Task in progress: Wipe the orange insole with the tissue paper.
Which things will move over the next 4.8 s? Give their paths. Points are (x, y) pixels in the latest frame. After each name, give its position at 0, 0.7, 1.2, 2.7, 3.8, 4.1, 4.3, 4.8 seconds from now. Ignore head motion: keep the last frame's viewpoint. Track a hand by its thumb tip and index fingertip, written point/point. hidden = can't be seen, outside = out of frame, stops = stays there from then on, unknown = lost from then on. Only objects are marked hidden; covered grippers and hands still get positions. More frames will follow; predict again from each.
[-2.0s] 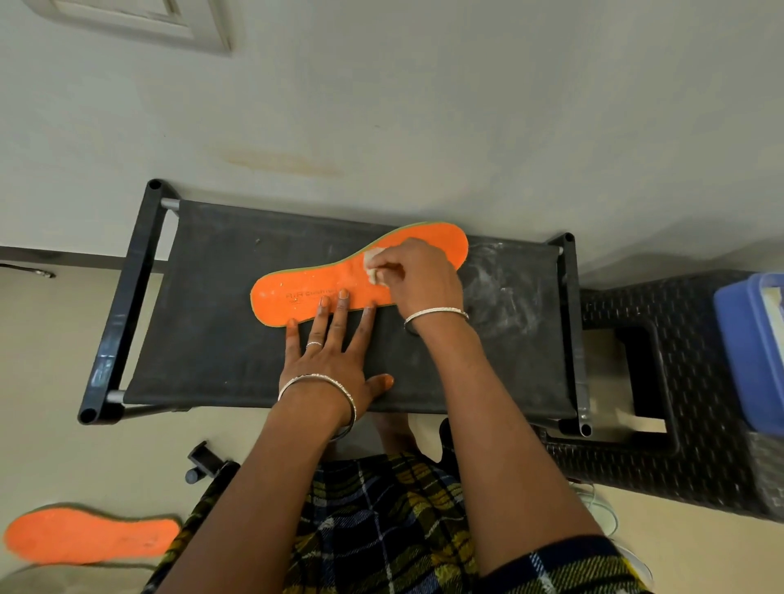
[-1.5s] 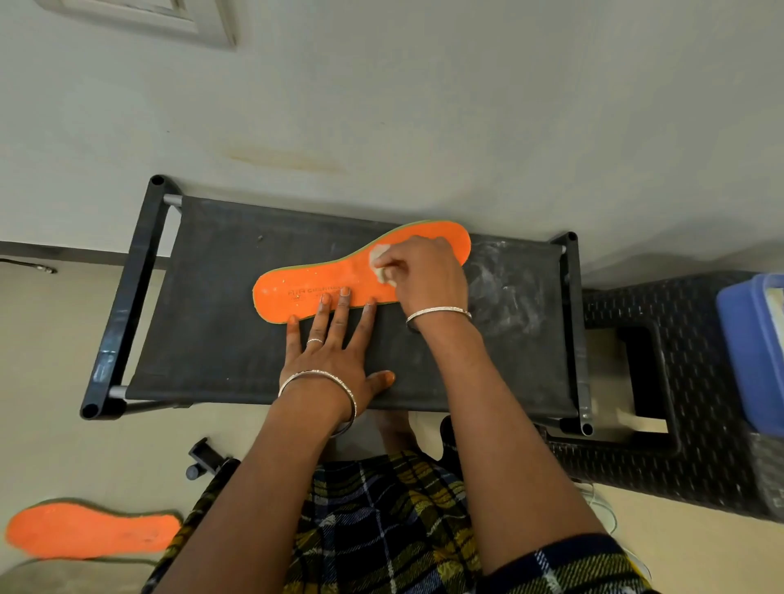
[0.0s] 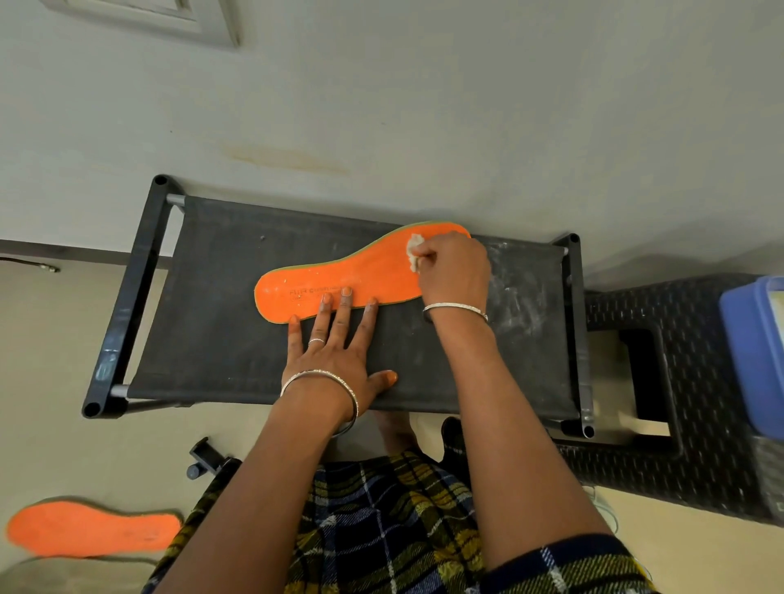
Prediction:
folded white tissue paper: (414, 250) (396, 253) (377, 261) (387, 283) (418, 251) (384, 254) (407, 244) (407, 239)
right hand: (429, 254)/(413, 261) (405, 250)/(402, 249) (377, 257)/(377, 257) (376, 274)/(389, 279) (421, 244)/(425, 253) (397, 256)/(387, 244) (423, 242)/(414, 233) (420, 245)/(411, 239)

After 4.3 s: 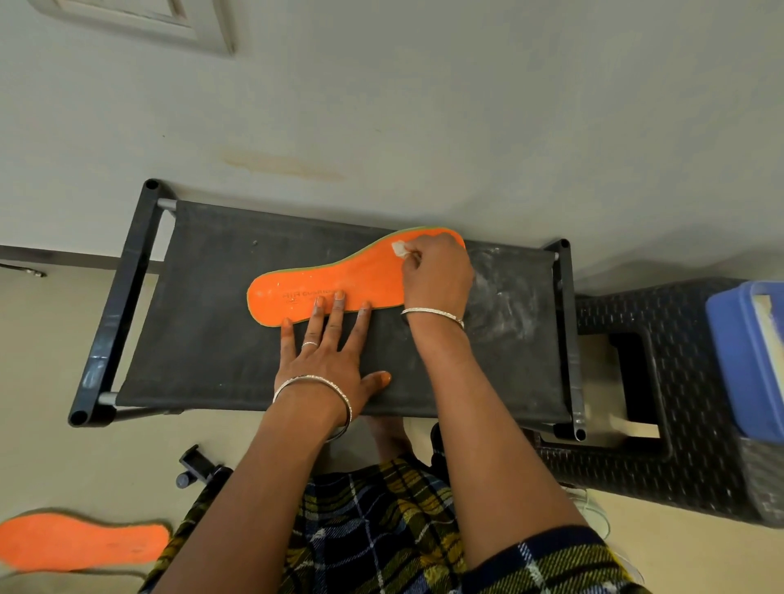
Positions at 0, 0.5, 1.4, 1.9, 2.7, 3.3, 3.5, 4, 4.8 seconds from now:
folded white tissue paper: (401, 249) (400, 244) (402, 251) (406, 263) (413, 264) (375, 262) (395, 255) (402, 247) (363, 263)
left hand: (386, 367)/(364, 299) (385, 367)/(363, 299) (386, 367)/(363, 299) (393, 365)/(364, 298) (398, 364)/(362, 299) (403, 366)/(361, 300) (403, 365)/(361, 299) (400, 359)/(363, 299) (376, 366)/(339, 303)
right hand: (416, 246)/(407, 238) (413, 249)/(405, 243) (420, 248)/(415, 243) (404, 263)/(412, 273) (418, 264)/(423, 267) (386, 265)/(380, 261) (405, 258)/(397, 252) (421, 253)/(413, 241) (369, 265)/(365, 259)

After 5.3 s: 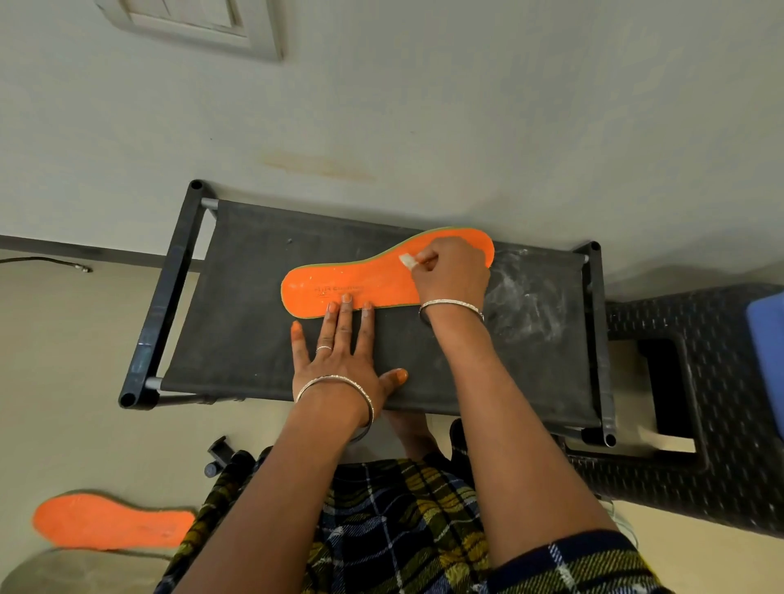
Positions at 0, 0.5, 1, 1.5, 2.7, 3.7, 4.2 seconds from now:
folded white tissue paper: (408, 261) (393, 269) (367, 281) (366, 287) (378, 285) (393, 256) (418, 267)
right hand: (414, 262)/(414, 259) (407, 266)/(403, 255) (382, 269)/(374, 263) (366, 284)/(371, 280) (390, 282)/(387, 280) (410, 254)/(399, 249) (424, 261)/(430, 267)

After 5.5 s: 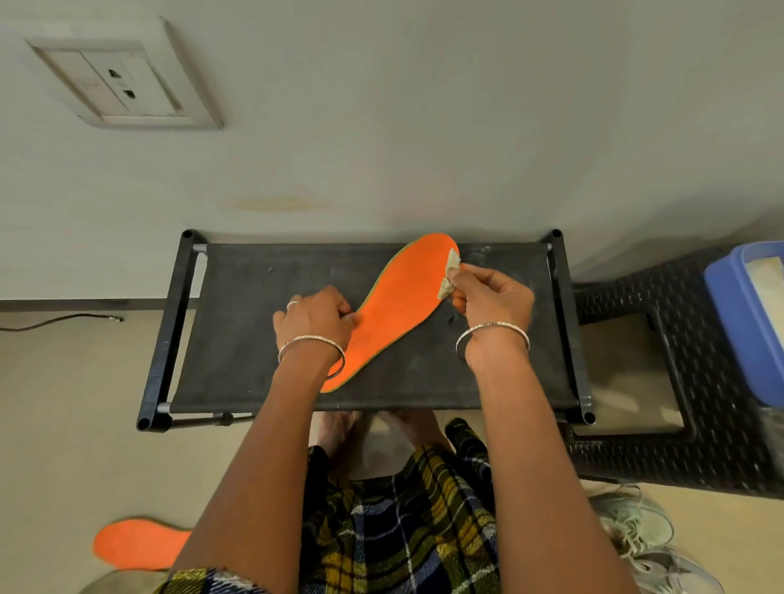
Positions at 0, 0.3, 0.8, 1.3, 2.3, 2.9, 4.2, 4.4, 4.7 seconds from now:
orange insole: (386, 314) (385, 326) (347, 324) (383, 315) (380, 317) stops
folded white tissue paper: (450, 273) (450, 263) (465, 264) (473, 275) (442, 293) (431, 285) (398, 293) (427, 276) (384, 304)
left hand: (351, 310)/(345, 310) (364, 330)/(360, 333) (370, 333)/(367, 335) (438, 334)/(445, 338) (433, 360)/(400, 307) (433, 360)/(397, 304) (427, 361)/(388, 308) (424, 346)/(387, 305) (415, 342)/(388, 310)
right hand: (452, 274)/(458, 272) (452, 267)/(457, 263) (466, 264)/(472, 259) (476, 272)/(476, 268) (444, 293)/(447, 292) (438, 289)/(434, 286) (412, 298)/(404, 293) (442, 279)/(434, 275) (393, 308)/(390, 300)

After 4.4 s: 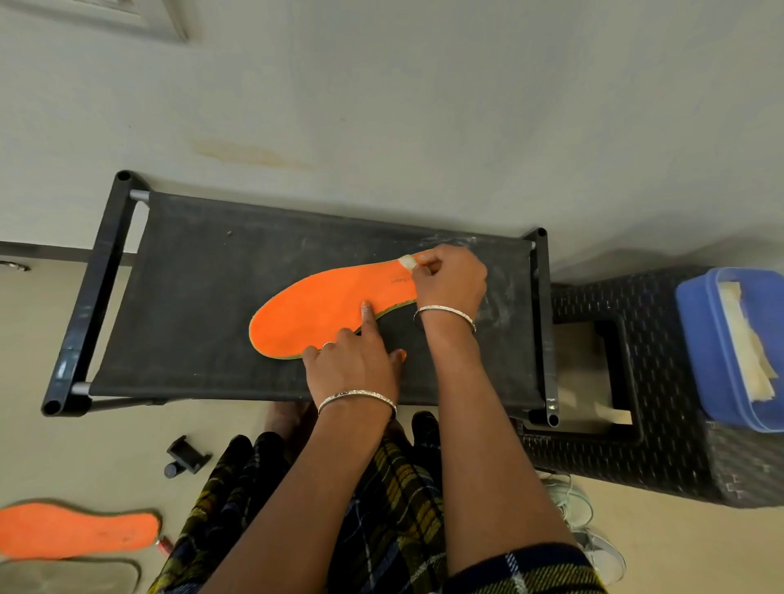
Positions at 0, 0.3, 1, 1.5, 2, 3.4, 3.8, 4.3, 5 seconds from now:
folded white tissue paper: (408, 262) (360, 287) (425, 261) (408, 266) (393, 274) (387, 264) (389, 268) (401, 271) (416, 265)
left hand: (400, 337)/(364, 289) (391, 332)/(364, 295) (385, 326)/(367, 287) (399, 337)/(376, 284) (403, 343)/(378, 286) (404, 356)/(379, 299) (411, 356)/(377, 299) stops
right hand: (424, 267)/(415, 261) (370, 293)/(367, 284) (440, 266)/(431, 257) (416, 272)/(414, 266) (400, 278)/(401, 273) (403, 269)/(394, 264) (403, 274)/(396, 269) (407, 275)/(405, 272) (421, 269)/(421, 264)

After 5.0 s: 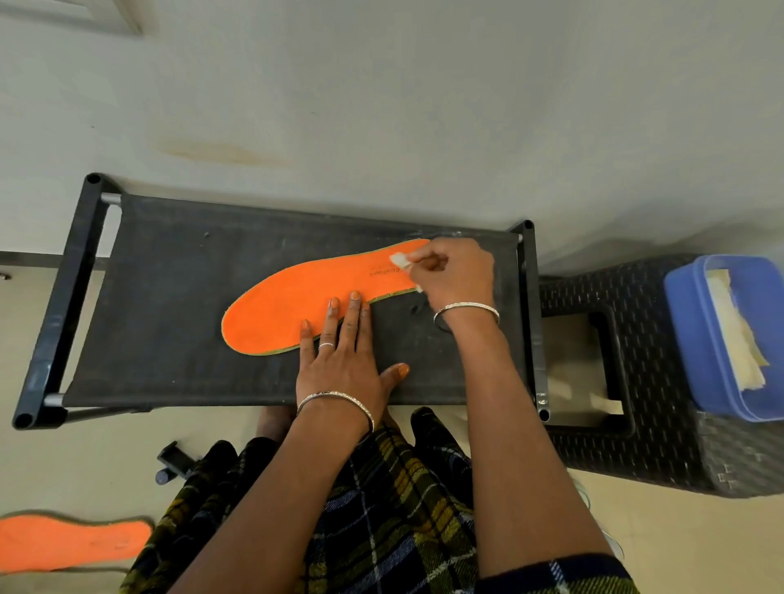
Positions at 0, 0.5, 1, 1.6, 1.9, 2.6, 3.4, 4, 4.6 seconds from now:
folded white tissue paper: (401, 261) (373, 289) (380, 276) (425, 261) (396, 271) (440, 264) (400, 279) (431, 266) (383, 267)
right hand: (406, 266)/(406, 260) (381, 287)/(375, 283) (390, 279)/(385, 273) (428, 264)/(427, 260) (397, 272)/(402, 266) (441, 267)/(442, 263) (397, 279)/(406, 273) (428, 268)/(434, 263) (390, 272)/(388, 265)

